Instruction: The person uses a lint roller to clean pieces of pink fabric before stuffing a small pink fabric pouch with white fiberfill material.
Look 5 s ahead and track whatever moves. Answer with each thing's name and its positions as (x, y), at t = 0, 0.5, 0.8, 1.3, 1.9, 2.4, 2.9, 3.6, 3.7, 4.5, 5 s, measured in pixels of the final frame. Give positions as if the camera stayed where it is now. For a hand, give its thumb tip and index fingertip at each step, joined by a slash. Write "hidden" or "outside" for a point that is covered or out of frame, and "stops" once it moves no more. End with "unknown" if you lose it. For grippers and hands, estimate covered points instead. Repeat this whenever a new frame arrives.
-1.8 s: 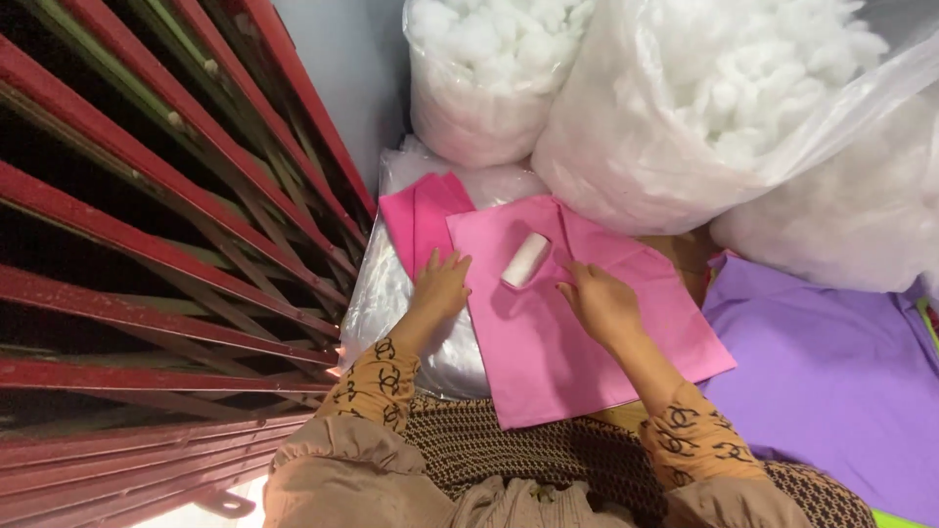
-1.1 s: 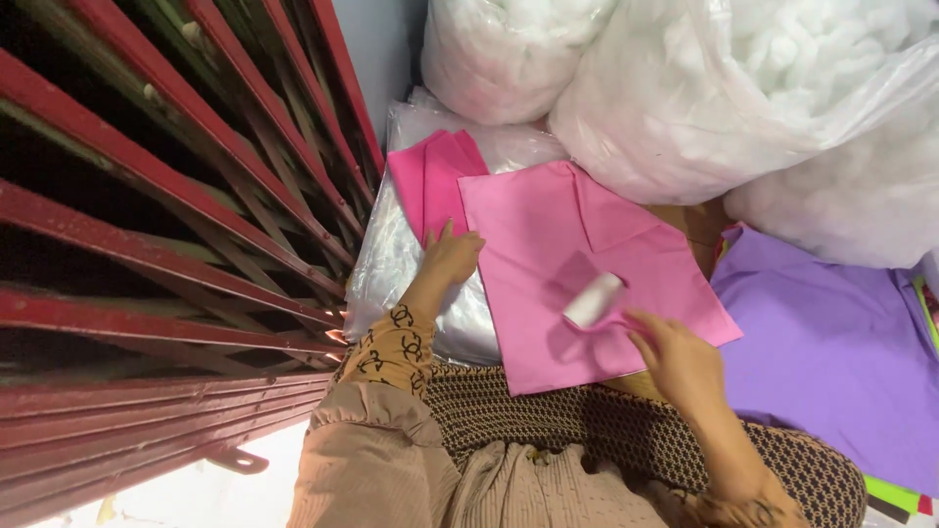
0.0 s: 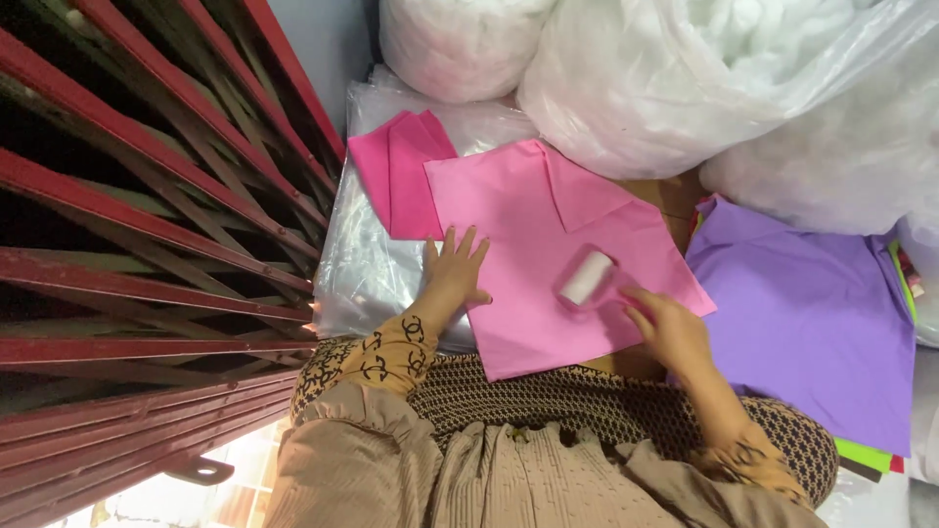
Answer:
pink-handled lint roller: (596, 283) (613, 233) (673, 307) (515, 262) (485, 252) (614, 320) (557, 211) (507, 121) (462, 180) (461, 257) (534, 335)
light pink fabric pouch: (555, 261) (548, 261) (552, 260) (555, 259) (563, 254) (559, 259) (555, 257) (508, 225) (511, 234) (506, 232) (498, 235)
left hand: (490, 300)/(486, 241) (485, 297)/(484, 241) (486, 295)/(486, 241) (446, 257)/(459, 238) (455, 231)/(457, 234) (464, 239)/(458, 224) (459, 204)/(457, 187) (413, 212)/(396, 187) (416, 237)/(417, 215) (409, 224)/(411, 225) (428, 246)/(427, 242)
right hand: (626, 310)/(621, 289) (636, 253)/(637, 240) (701, 336)/(701, 316) (540, 290)/(534, 270) (511, 278)/(504, 257) (651, 353)/(650, 333) (588, 237)/(579, 227) (540, 160)/(546, 136) (495, 220)/(499, 193) (479, 282)/(487, 261) (553, 361)/(563, 337)

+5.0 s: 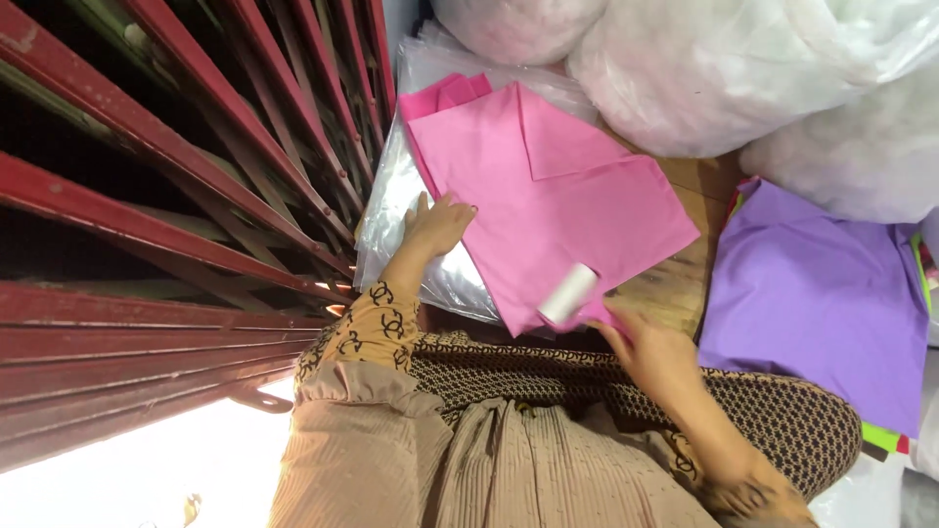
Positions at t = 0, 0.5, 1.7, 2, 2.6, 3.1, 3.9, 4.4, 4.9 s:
pink-handled lint roller: (577, 301) (585, 321) (558, 214) (541, 251) (547, 267) (561, 224) (583, 188) (674, 285) (625, 205)
light pink fabric pouch: (543, 202) (546, 209) (561, 192) stops
left hand: (474, 207)/(468, 206) (474, 227)/(462, 212) (468, 205)/(467, 180) (463, 202)/(465, 180) (473, 223)/(478, 203) (468, 207)/(463, 194) (536, 255)/(517, 200) (534, 260)/(521, 203) (538, 270)/(524, 212)
right hand: (596, 325)/(604, 304) (616, 345)/(614, 326) (583, 250)/(587, 220) (561, 300)/(563, 270) (571, 302)/(569, 278) (592, 257)/(589, 232) (607, 221)/(608, 196) (709, 318)/(710, 299) (646, 234)/(652, 216)

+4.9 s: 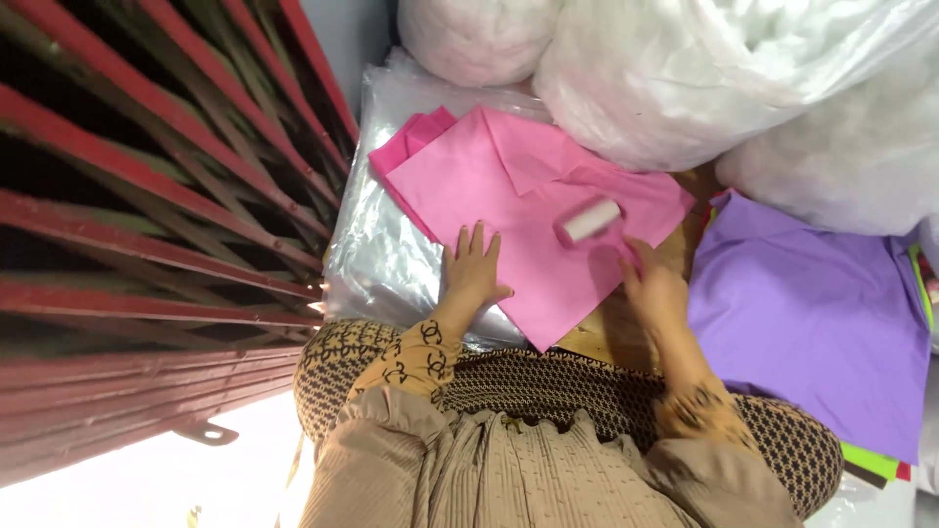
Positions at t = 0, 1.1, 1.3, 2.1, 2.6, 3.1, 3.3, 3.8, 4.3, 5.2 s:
pink-handled lint roller: (597, 227) (617, 198) (619, 199) (543, 263) (581, 307) (678, 323) (545, 306) (662, 290) (599, 258) (615, 302)
light pink fabric pouch: (536, 214) (536, 218) (529, 220) (518, 247) (515, 243) (524, 244) (516, 240) (519, 250) (525, 246) (518, 269)
left hand: (510, 294)/(497, 235) (502, 284)/(499, 267) (516, 287)/(513, 275) (447, 276)/(446, 253) (449, 267)/(415, 235) (439, 279)/(427, 255) (441, 272)/(430, 279) (436, 268)/(430, 281) (437, 270)/(433, 275) (426, 272)/(406, 227)
right hand: (618, 257)/(626, 238) (637, 220)/(652, 210) (639, 226)/(653, 219) (568, 289)/(571, 267) (616, 330)/(613, 305) (720, 337)/(709, 318) (582, 318)/(573, 295) (697, 297)/(695, 282) (643, 264)/(631, 239) (654, 332)/(647, 323)

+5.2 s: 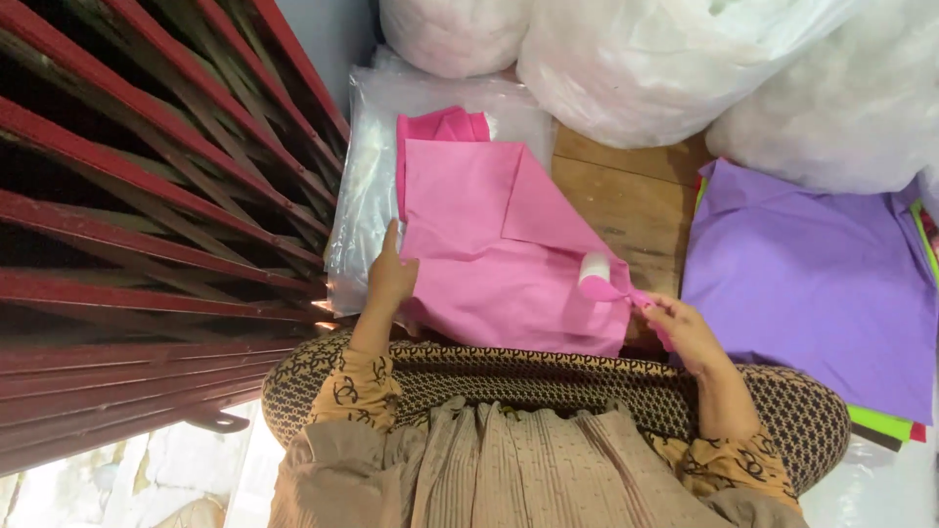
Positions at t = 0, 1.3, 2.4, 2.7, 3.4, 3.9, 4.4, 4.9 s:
pink-handled lint roller: (606, 282) (609, 275) (536, 218) (562, 208) (612, 179) (612, 277) (619, 287) (592, 262)
light pink fabric pouch: (506, 255) (512, 252) (513, 244) (513, 246) (513, 246) (507, 245) (520, 250) (519, 280)
left hand: (417, 264)/(395, 222) (403, 264)/(406, 273) (448, 223)/(432, 210) (459, 228)/(436, 200) (471, 215)/(450, 187) (569, 199)/(557, 162) (600, 192)/(582, 197) (609, 228)/(617, 225)
right hand: (645, 308)/(639, 300) (646, 288)/(640, 273) (569, 223)/(564, 210) (593, 210)/(593, 197) (648, 177)/(645, 169) (647, 296)/(647, 282) (608, 330)/(636, 311) (576, 321)/(589, 308)

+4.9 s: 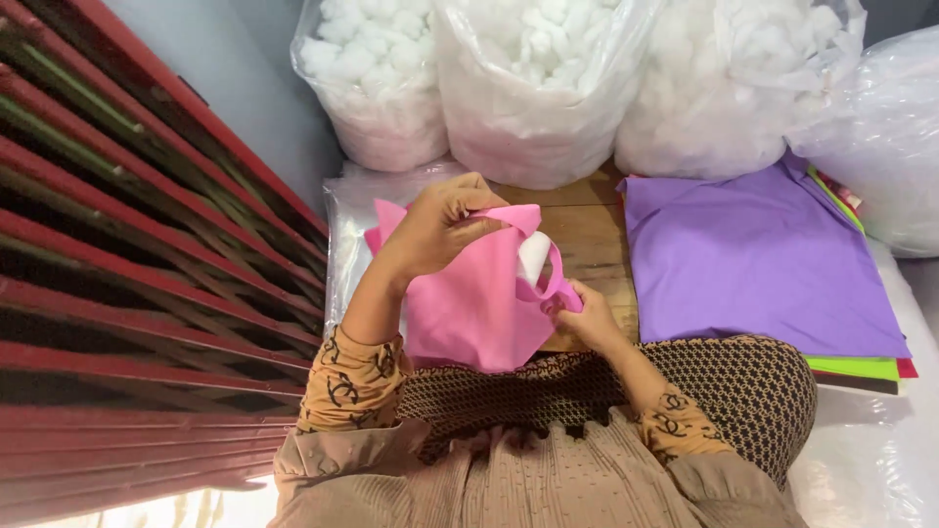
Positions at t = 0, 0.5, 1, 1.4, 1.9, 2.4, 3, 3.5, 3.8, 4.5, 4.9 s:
pink-handled lint roller: (541, 270) (743, 185) (547, 164) (493, 180) (488, 244) (536, 253) (573, 274) (527, 310) (592, 276) (527, 235) (441, 265)
light pink fabric pouch: (469, 290) (459, 280) (520, 284) (488, 253) (495, 274) (494, 269) (501, 266) (502, 270) (496, 269) (502, 249) (503, 248)
left hand: (503, 222)/(509, 219) (304, 237)/(317, 226) (387, 224)/(386, 222) (384, 221)/(358, 207) (429, 315)/(421, 273) (429, 303)/(418, 281) (417, 283)/(419, 282) (411, 280)/(415, 289) (456, 275)/(450, 264) (472, 244)/(473, 228) (407, 264)/(416, 263)
right hand: (542, 324)/(550, 310) (761, 237)/(780, 201) (607, 167)/(607, 154) (534, 175)/(530, 171) (514, 265)/(517, 247) (559, 264)/(563, 247) (600, 284)/(603, 268) (557, 320)/(557, 304) (637, 292)/(627, 290) (560, 239)/(555, 233) (463, 283)/(451, 268)

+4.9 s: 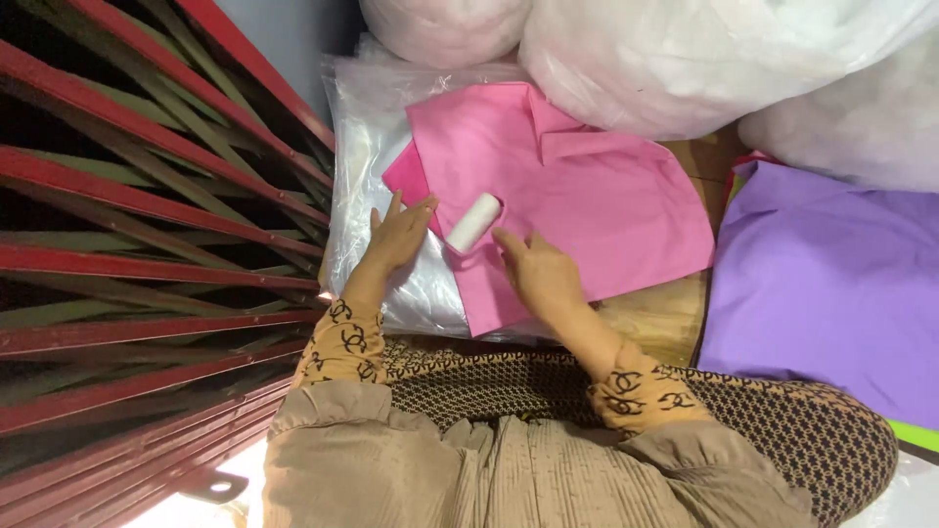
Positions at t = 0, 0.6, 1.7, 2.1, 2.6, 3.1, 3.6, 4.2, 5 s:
pink-handled lint roller: (480, 229) (486, 246) (571, 301) (695, 287) (555, 226) (583, 284) (693, 235) (690, 175) (701, 181)
light pink fabric pouch: (555, 208) (554, 212) (545, 215) (543, 210) (528, 230) (531, 228) (532, 230) (541, 239) (548, 235)
left hand: (431, 208)/(439, 202) (440, 201)/(449, 192) (489, 249)/(468, 224) (498, 272)/(469, 240) (473, 275)/(445, 252) (504, 263)/(470, 232) (485, 247)/(446, 222) (481, 213)/(470, 197) (564, 216)/(571, 192)
right hand: (503, 257)/(492, 234) (510, 280)/(503, 254) (589, 331)/(582, 315) (739, 308)/(717, 292) (582, 235)/(573, 229) (618, 292)/(602, 289) (730, 268)/(715, 242) (685, 232)/(701, 198) (645, 193)/(644, 187)

